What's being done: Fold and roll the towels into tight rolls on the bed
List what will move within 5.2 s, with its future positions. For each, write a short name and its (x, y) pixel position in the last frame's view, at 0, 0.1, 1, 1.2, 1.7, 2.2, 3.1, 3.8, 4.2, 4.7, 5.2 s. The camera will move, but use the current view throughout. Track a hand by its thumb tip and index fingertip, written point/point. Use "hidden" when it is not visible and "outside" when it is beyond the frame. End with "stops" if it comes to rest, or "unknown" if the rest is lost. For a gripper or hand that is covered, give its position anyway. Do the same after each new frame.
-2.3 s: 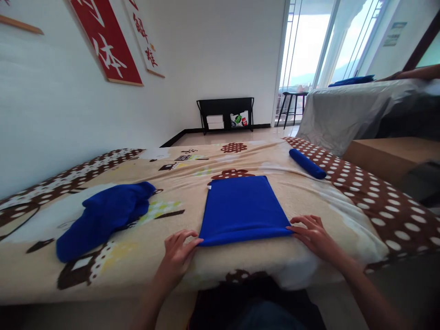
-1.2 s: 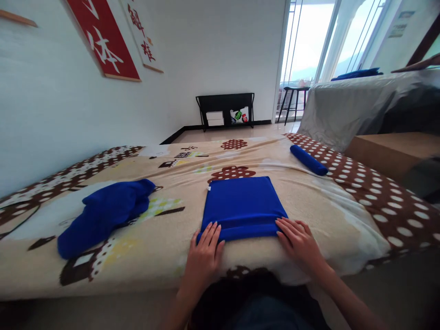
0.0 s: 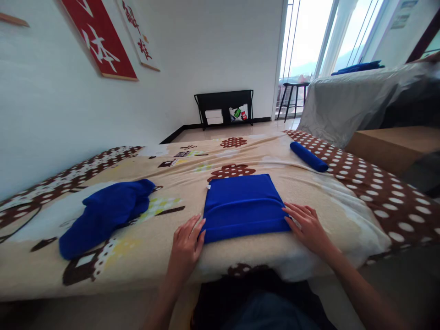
left hand: (202, 235)/(206, 221) (201, 244)/(210, 231) (202, 235)/(209, 224) (239, 234)/(245, 221) (242, 230)/(245, 217) (236, 221)/(240, 208) (208, 239)/(217, 226) (222, 228)/(230, 214) (218, 224)/(218, 216) (218, 219)/(218, 212) (211, 212)/(212, 206)
right hand: (288, 220)/(281, 211) (292, 229)/(283, 220) (288, 219)/(282, 213) (258, 233)/(250, 220) (250, 229)/(246, 217) (253, 219)/(250, 210) (287, 226)/(275, 219) (271, 224)/(260, 216) (272, 215)/(274, 207) (267, 209)/(268, 203) (272, 198)/(275, 195)

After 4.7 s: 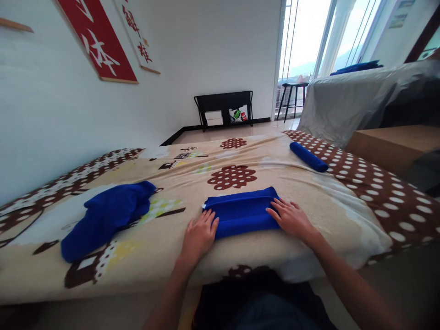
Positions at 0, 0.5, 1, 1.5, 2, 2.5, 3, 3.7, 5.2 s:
blue towel: (243, 214) (243, 215) (244, 212) (243, 213) (244, 216) (244, 213) (243, 213) (243, 204) (250, 196)
left hand: (219, 220)/(218, 213) (211, 213)/(213, 207) (222, 206)/(224, 198) (209, 239)/(219, 225) (211, 224)/(216, 220) (233, 226)/(232, 214) (219, 212)/(219, 205) (212, 209)/(218, 199) (223, 222)/(225, 210)
right hand: (268, 210)/(268, 203) (272, 199)/(275, 195) (262, 195)/(263, 189) (286, 226)/(273, 218) (281, 219)/(270, 212) (264, 220)/(263, 208) (267, 203)/(265, 197) (274, 200)/(266, 192) (273, 179)/(271, 171)

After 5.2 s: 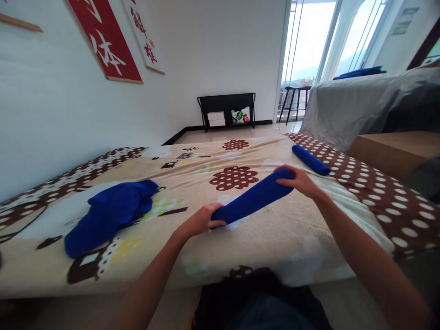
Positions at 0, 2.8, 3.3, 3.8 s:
blue towel: (253, 198) (295, 158) stops
blue towel: (122, 202) (121, 191) (215, 197) (266, 210)
left hand: (225, 223)/(227, 211) (105, 155)/(102, 167) (240, 207)/(245, 202) (197, 197)/(197, 185)
right hand: (275, 181)/(274, 173) (291, 160)/(293, 157) (266, 185)/(261, 179) (311, 185)/(314, 186)

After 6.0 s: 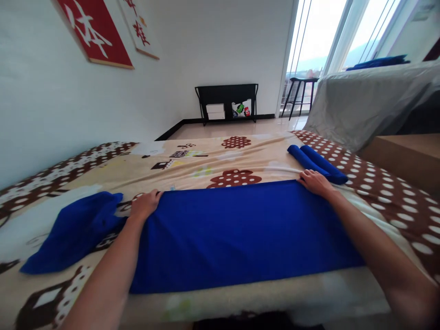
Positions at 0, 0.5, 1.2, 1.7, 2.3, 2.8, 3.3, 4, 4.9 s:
left hand: (163, 193)/(159, 195) (228, 199)/(226, 187) unknown
right hand: (299, 180)/(301, 180) (249, 198)/(247, 189) (325, 212)/(319, 199) (372, 249)/(380, 255) (319, 241)/(313, 223) (331, 242)/(324, 223) (246, 210)/(243, 198) (293, 189)/(294, 181) (356, 237)/(348, 220)

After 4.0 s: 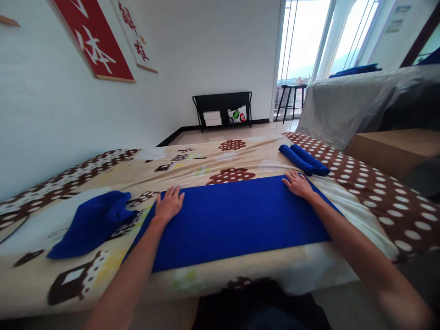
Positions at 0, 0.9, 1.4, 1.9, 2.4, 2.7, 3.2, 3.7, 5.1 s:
blue towel: (235, 219) (236, 218) (235, 218) (235, 219) (238, 217) (236, 218) (234, 217) (240, 204) (231, 143)
left hand: (185, 194)/(182, 187) (148, 254)/(148, 237) (241, 230)/(247, 212) (180, 233)/(180, 216) (188, 192)/(185, 187) (214, 190)/(213, 183) (237, 181)/(234, 178) (228, 165)/(226, 165) (151, 106)/(143, 98)
right hand: (281, 180)/(283, 174) (333, 214)/(329, 203) (253, 228)/(244, 215) (301, 207)/(297, 197) (291, 177)/(290, 174) (261, 195)/(259, 187) (252, 261)/(242, 252) (258, 234)/(253, 237) (296, 78)/(300, 75)

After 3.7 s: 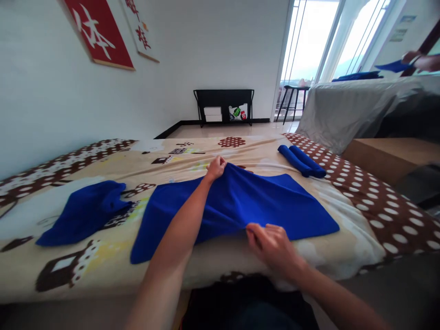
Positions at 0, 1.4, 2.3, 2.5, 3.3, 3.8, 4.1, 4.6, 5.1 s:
blue towel: (237, 202) (233, 139) (231, 170) (230, 176) (234, 200) (236, 213) stops
left hand: (227, 162)/(225, 162) (154, 95)/(146, 87) unknown
right hand: (254, 231)/(248, 234) (301, 78)/(305, 76) unknown

